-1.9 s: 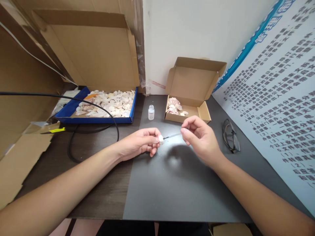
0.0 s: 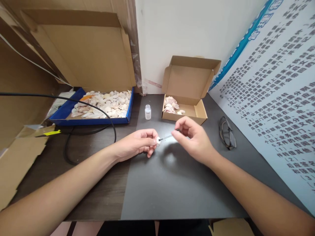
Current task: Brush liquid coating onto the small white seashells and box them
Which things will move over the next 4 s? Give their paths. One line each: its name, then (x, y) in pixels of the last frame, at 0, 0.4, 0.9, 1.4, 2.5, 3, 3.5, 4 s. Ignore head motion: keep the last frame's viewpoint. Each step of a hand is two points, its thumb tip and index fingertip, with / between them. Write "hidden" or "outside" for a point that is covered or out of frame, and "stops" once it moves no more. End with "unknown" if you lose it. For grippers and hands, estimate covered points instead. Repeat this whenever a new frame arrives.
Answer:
black-capped applicator brush: (170, 136) (173, 134) (171, 134) (173, 133) (170, 137) (175, 134) (176, 132) (173, 134)

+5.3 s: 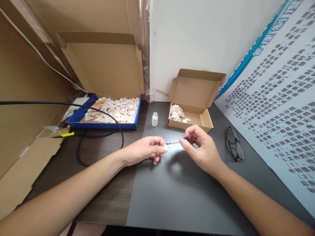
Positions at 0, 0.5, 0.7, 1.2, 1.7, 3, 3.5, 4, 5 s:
black-capped applicator brush: (178, 142) (179, 144) (178, 145) (181, 143) (182, 142) hidden hidden (190, 142) (180, 142)
right hand: (182, 138)/(189, 139) (181, 141)/(188, 141) (179, 144)/(187, 144) (182, 142)/(188, 142) (182, 139)/(188, 140) unknown

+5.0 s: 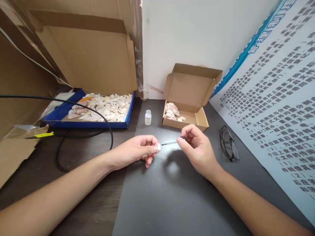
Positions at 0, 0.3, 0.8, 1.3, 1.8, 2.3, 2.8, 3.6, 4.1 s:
small white seashell: (158, 147) (159, 147) (158, 145) (158, 145) (157, 140) (156, 138) (156, 139) (160, 144) (159, 144)
left hand: (163, 149)/(157, 151) (163, 149)/(157, 151) (160, 146)/(156, 148) (162, 144)/(156, 150) (161, 140)/(157, 145) (159, 142)/(157, 142) (159, 142)/(156, 143) (165, 148)/(158, 148) (163, 147)/(158, 148)

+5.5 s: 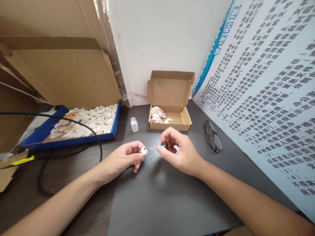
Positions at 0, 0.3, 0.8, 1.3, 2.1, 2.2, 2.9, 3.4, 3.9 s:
black-capped applicator brush: (158, 147) (160, 142) (159, 143) (163, 141) (157, 150) (162, 143) (158, 150) (159, 145) (157, 150)
right hand: (157, 150)/(164, 146) (158, 145)/(166, 144) (158, 145)/(165, 143) (159, 143)/(169, 141) (156, 149)/(165, 145) (158, 145)/(168, 143) (159, 148)/(167, 145) (158, 146)/(168, 144) (156, 150)/(166, 147)

